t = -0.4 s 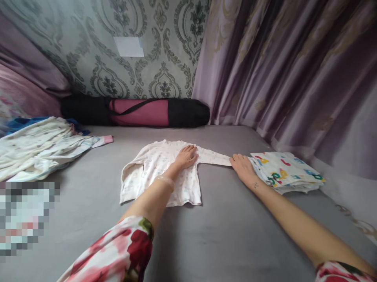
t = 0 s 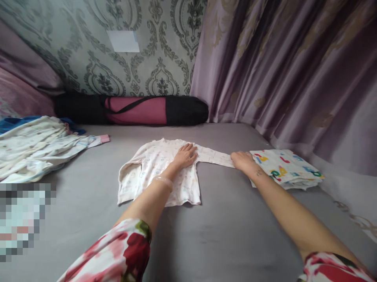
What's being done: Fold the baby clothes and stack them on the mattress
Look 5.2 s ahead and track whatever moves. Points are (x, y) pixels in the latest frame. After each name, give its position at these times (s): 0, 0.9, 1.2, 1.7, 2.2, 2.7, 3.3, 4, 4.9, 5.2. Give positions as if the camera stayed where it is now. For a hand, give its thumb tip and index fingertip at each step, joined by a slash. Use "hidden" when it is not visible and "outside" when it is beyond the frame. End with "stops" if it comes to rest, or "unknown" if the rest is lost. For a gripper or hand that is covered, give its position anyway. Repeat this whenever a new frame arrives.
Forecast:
white patterned long-sleeve baby shirt: (167, 169) (167, 169) (167, 169) (167, 169) (167, 168) (167, 169) (168, 168) (176, 171) (173, 170) (172, 171)
left hand: (196, 155)/(197, 148) (197, 154)/(196, 146) (196, 154)/(196, 147) (196, 154)/(197, 147) (196, 154)/(196, 147) (196, 154)/(196, 146) (196, 154)/(196, 146) (161, 144)/(164, 142) (140, 152)/(141, 154) (142, 149)/(141, 151)

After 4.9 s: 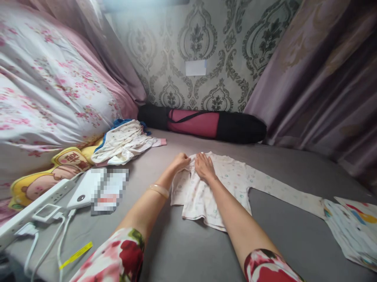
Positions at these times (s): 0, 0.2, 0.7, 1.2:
left hand: (189, 161)/(189, 163) (192, 158)/(190, 160) (187, 163)/(185, 162) (162, 163)/(160, 159)

